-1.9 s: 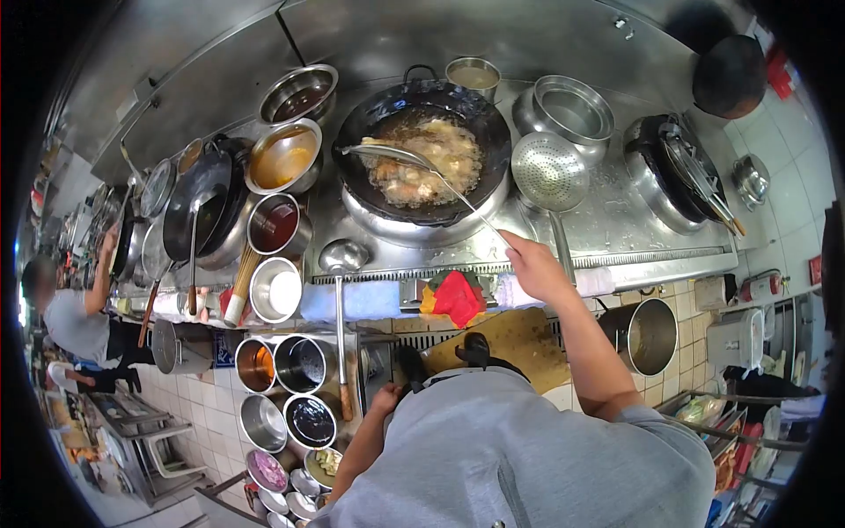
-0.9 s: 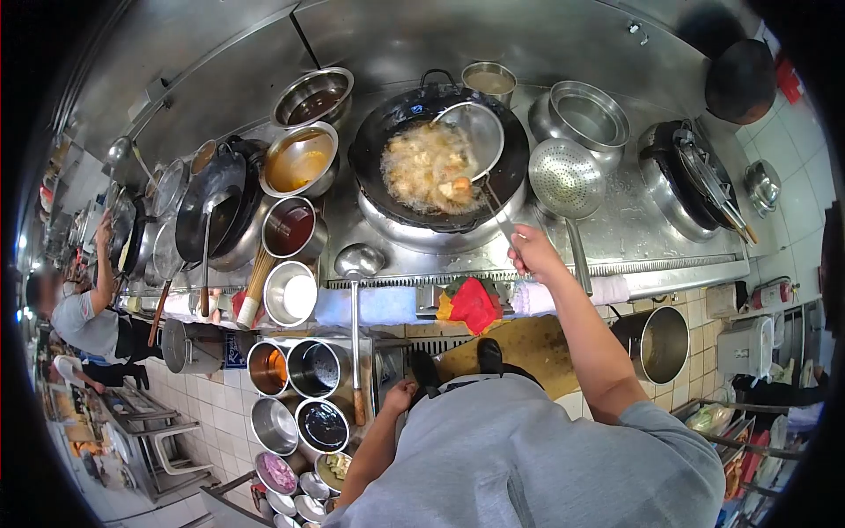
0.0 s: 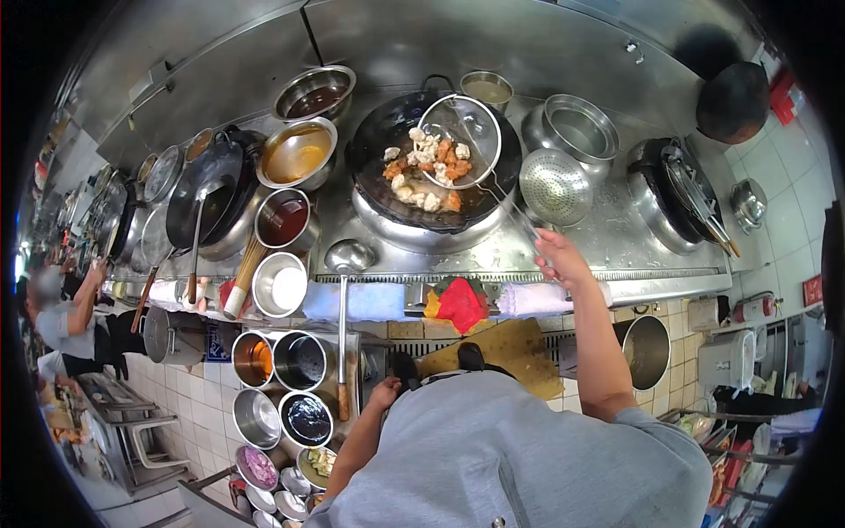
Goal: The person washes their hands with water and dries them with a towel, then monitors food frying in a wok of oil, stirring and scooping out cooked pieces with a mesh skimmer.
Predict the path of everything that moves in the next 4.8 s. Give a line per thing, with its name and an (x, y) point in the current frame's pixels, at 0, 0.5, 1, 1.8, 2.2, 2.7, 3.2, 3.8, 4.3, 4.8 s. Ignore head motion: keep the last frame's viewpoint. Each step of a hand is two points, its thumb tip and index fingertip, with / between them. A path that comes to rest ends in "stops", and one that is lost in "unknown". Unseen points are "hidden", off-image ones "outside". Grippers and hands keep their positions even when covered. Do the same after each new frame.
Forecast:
wire mesh skimmer: (462, 144) (487, 143) (488, 137) (641, 163) (618, 125) (510, 123) (543, 123) (595, 126) (623, 120) (495, 121)
right hand: (537, 243)/(531, 233) (532, 230)/(529, 223) (540, 233)/(540, 222) (660, 237)/(661, 228) (632, 230)/(634, 218) (552, 222)/(549, 211) (582, 228)/(575, 218) (628, 240)/(630, 230) (639, 240)/(638, 225) (565, 193)/(562, 185)

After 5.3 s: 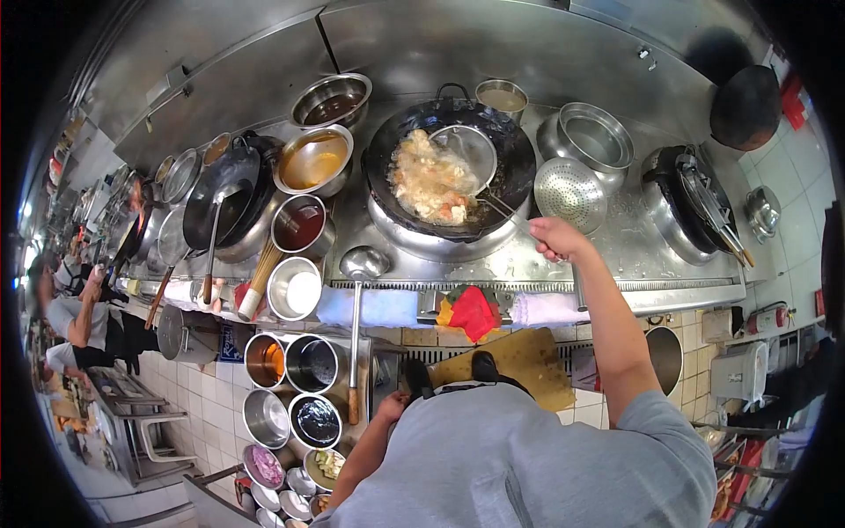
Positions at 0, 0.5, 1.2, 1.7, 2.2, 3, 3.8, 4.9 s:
wire mesh skimmer: (466, 161) (460, 172) (492, 129) (512, 111) (530, 121) (529, 117) (470, 161) (491, 155)
batch of fried food pieces: (429, 178) (425, 182) (448, 173) (448, 173) (448, 173) (448, 173) (445, 193) (454, 190)
left hand: (407, 396)/(406, 393) (411, 389)/(410, 384) (461, 379)/(462, 377) (505, 327)/(502, 321) (498, 318)/(492, 312) (496, 345)/(496, 340) (410, 431)/(412, 429) (402, 424)/(404, 420)
right hand: (541, 229)/(533, 230) (536, 255)/(527, 251) (541, 228)/(541, 219) (578, 228)/(576, 217) (589, 235)/(585, 227) (589, 221)/(584, 210) (542, 260)/(538, 245) (547, 218)/(543, 219)

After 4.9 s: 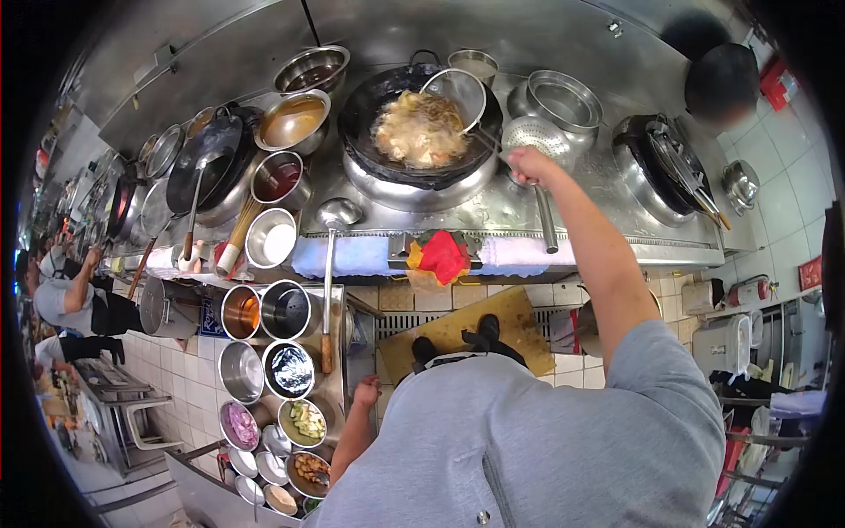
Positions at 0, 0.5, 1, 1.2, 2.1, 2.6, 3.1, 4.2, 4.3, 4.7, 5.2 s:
wire mesh skimmer: (456, 103) (419, 123) (449, 110) (450, 104) (436, 106) (405, 125) (459, 77) (483, 83) (481, 89) (461, 104) (425, 123)
batch of fried food pieces: (420, 131) (393, 137) (409, 137) (408, 125) (408, 125) (408, 125) (408, 125) (408, 125) (408, 125) (408, 125) (380, 143)
left hand: (377, 379)/(379, 376) (376, 378)/(377, 374) (380, 364)/(381, 360) (379, 365)/(381, 361) (376, 373)/(379, 369) (380, 366)/(382, 364) (410, 336)/(415, 337) (340, 490)/outside (455, 352)/(535, 348) (392, 350)/(392, 349) (381, 369)/(383, 369)
right hand: (510, 158)/(507, 160) (490, 178)/(485, 178) (542, 197)/(535, 189) (546, 200)/(539, 190) (544, 206)/(539, 187) (517, 215)/(511, 196) (521, 183)/(521, 171) (541, 190)/(540, 179) (539, 180)/(537, 169) (496, 172)/(496, 161) (501, 197)/(496, 187)

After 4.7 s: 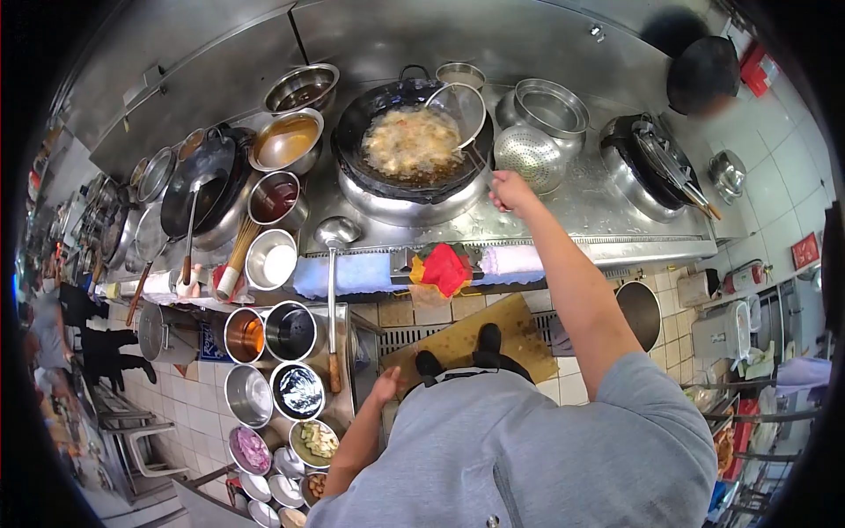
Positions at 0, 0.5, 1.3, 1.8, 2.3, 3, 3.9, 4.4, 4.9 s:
wire mesh skimmer: (456, 117) (424, 137) (431, 105) (429, 131) (403, 124) (411, 125) (580, 140) (426, 133) (427, 151)
steel ladle with wooden handle: (331, 292) (331, 292) (331, 292) (331, 292) (331, 292) (331, 292) (333, 289) (345, 271) (515, 174)
batch of fried food pieces: (412, 143) (383, 159) (400, 156) (397, 161) (408, 155) stops
left hand: (400, 365)/(399, 364) (389, 384)/(391, 385) (388, 377)/(388, 376) (388, 389)/(389, 388) (386, 382)/(386, 381) (386, 384)/(386, 383) (352, 352)/(330, 334) (379, 320)/(372, 318) (576, 257)/(573, 238)
right hand: (493, 182)/(492, 172) (500, 207)/(495, 198) (532, 180)/(526, 164) (499, 196)/(494, 187) (499, 190)/(493, 177) (501, 187)/(494, 175) (593, 229)/(599, 216) (473, 211)/(469, 187) (573, 276)/(565, 262)

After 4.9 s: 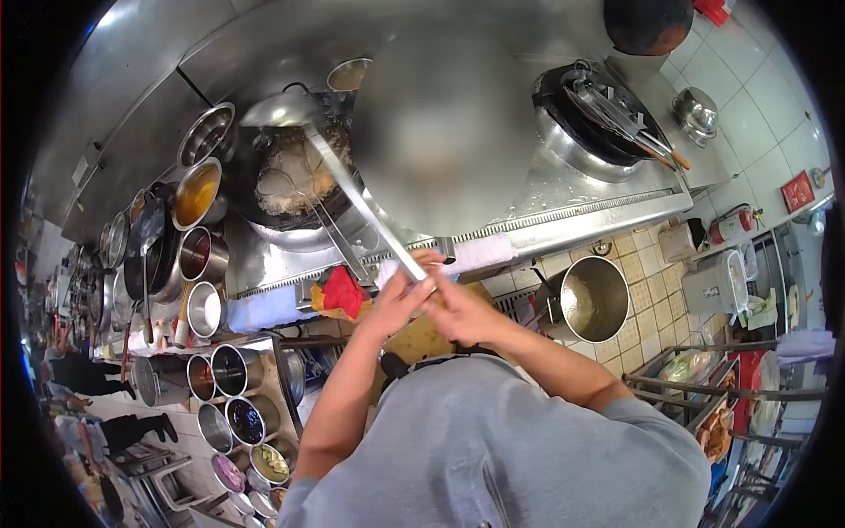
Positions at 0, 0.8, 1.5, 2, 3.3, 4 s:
steel ladle with wooden handle: (354, 195) (459, 195) (466, 200) (478, 178) (506, 206) (463, 156)
perforated steel strainer scoop: (387, 170) (435, 157) (434, 157) (433, 157) (432, 144) (422, 151)
single browned fried piece: (429, 167) (442, 168) (439, 167) (443, 161) (495, 159) (401, 100)
left hand: (429, 283)/(428, 257) (444, 230)/(454, 241) (443, 231)/(452, 244) (443, 233)/(450, 243) (461, 232)/(455, 234) (364, 273)/(372, 270)
right hand: (424, 308)/(421, 288) (496, 259)/(494, 252) (501, 250)/(498, 243) (508, 242)/(508, 232) (544, 242)/(532, 240) (515, 218)/(495, 207)

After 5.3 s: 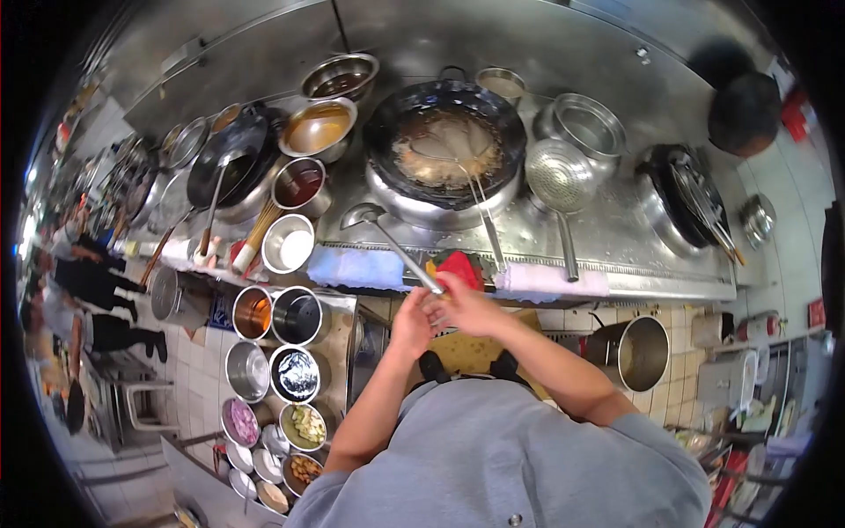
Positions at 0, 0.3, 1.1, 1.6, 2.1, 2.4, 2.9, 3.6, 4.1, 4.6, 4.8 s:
wire mesh skimmer: (453, 149) (453, 149) (511, 105) (452, 148) (455, 149) (463, 144) (477, 121) (439, 144) (454, 119) (458, 110) (434, 90)
steel ladle with wooden handle: (400, 251) (371, 268) (345, 276) stops
batch of fried food pieces: (446, 150) (446, 150) (446, 150) (425, 150) (428, 156) (438, 155) stops
left hand: (419, 290)/(436, 291) (380, 320)/(374, 309) (347, 340)/(328, 318) (410, 365)/(400, 355) (390, 399)/(387, 399) (395, 384)/(392, 381) (392, 380)/(390, 376) (387, 380)/(384, 377) (391, 375)/(388, 372) (391, 385)/(389, 382) (391, 382)/(387, 379)
right hand: (448, 304)/(443, 279) (445, 290)/(444, 268) (568, 188)/(568, 171) (504, 213)/(499, 205) (535, 227)/(529, 219) (553, 227)/(546, 219) (556, 210)/(553, 197) (544, 204)/(533, 188) (552, 198)/(547, 182) (554, 193)/(550, 177) (510, 179)/(506, 165)

